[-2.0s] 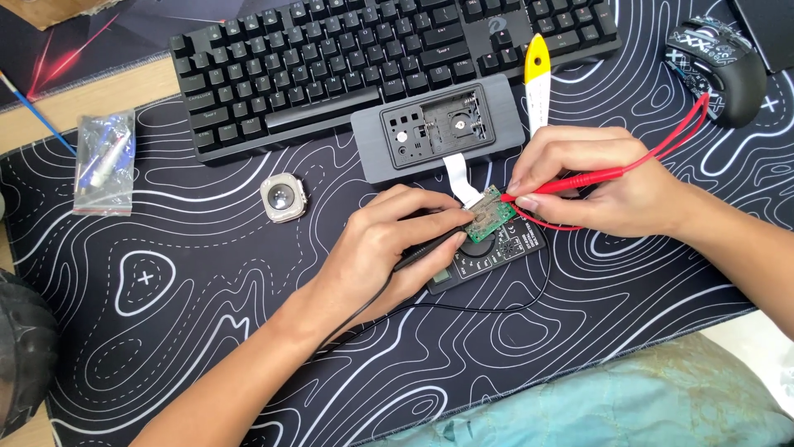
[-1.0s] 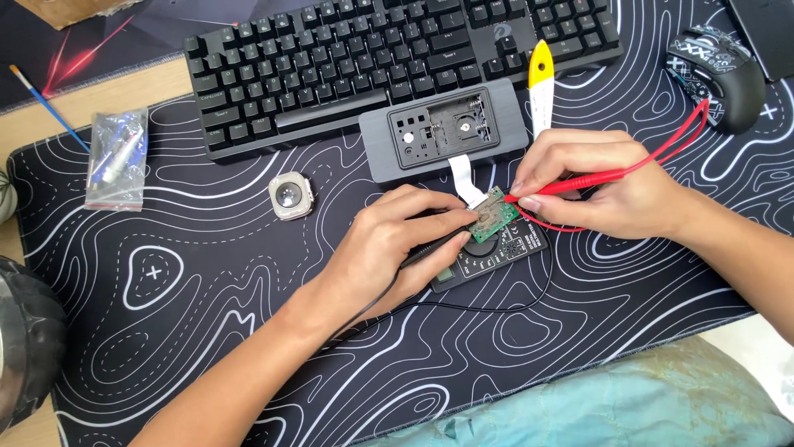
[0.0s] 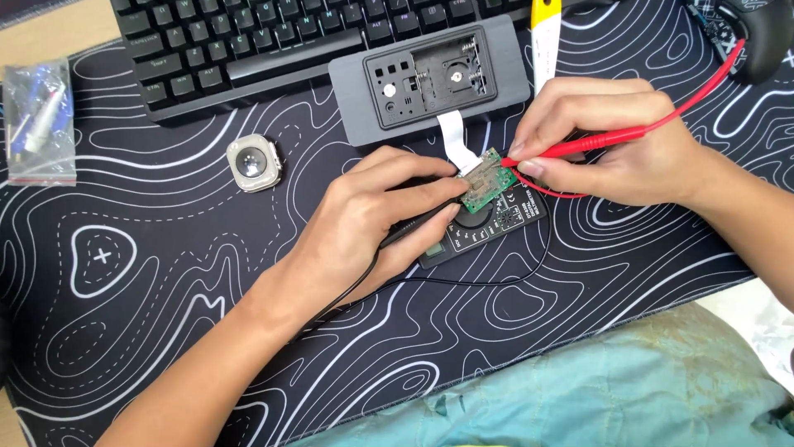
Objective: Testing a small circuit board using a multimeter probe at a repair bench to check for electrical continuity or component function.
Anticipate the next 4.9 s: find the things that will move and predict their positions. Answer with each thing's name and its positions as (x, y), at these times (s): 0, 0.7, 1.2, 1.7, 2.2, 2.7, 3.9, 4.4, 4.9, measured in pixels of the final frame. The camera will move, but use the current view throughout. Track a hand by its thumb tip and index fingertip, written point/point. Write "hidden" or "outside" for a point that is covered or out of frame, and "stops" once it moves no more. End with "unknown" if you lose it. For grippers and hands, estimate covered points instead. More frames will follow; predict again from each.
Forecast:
red multimeter probe: (576, 147) (576, 144) (577, 145) (577, 145) (574, 146) (570, 138) (574, 147) (563, 158) (559, 158)

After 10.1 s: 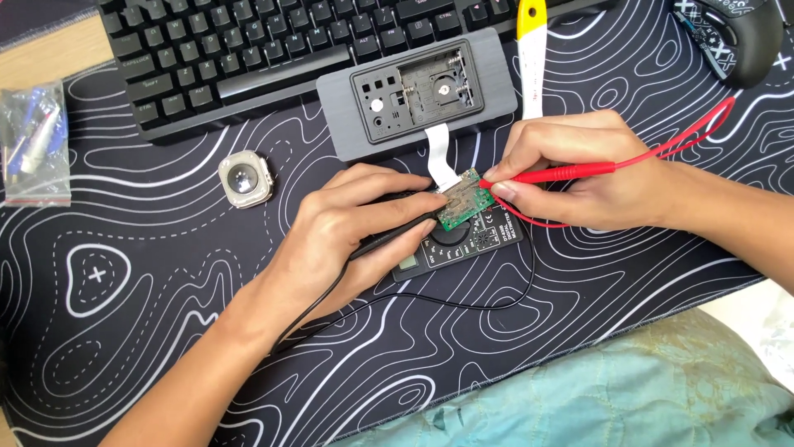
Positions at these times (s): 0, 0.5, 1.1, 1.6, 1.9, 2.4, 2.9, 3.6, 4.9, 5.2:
black multimeter probe: (391, 236) (398, 235) (397, 235) (399, 236) (401, 236) (405, 241) (395, 250) (401, 256) (395, 246) (399, 250)
left hand: (430, 228)/(444, 198) (439, 225)/(452, 196) (437, 226)/(452, 193) (440, 225)/(455, 196) (443, 224)/(455, 196) (443, 230)/(453, 199) (435, 237)/(445, 210) (441, 239)/(449, 210) (441, 232)/(460, 203) (442, 233)/(462, 203)
right hand: (495, 195)/(508, 185) (497, 195)/(503, 184) (498, 193)/(502, 180) (500, 192)/(491, 180) (493, 201)/(491, 179) (499, 194)/(497, 177) (501, 194)/(496, 179) (501, 192)/(494, 176) (501, 187)/(500, 172) (501, 183)/(499, 172)

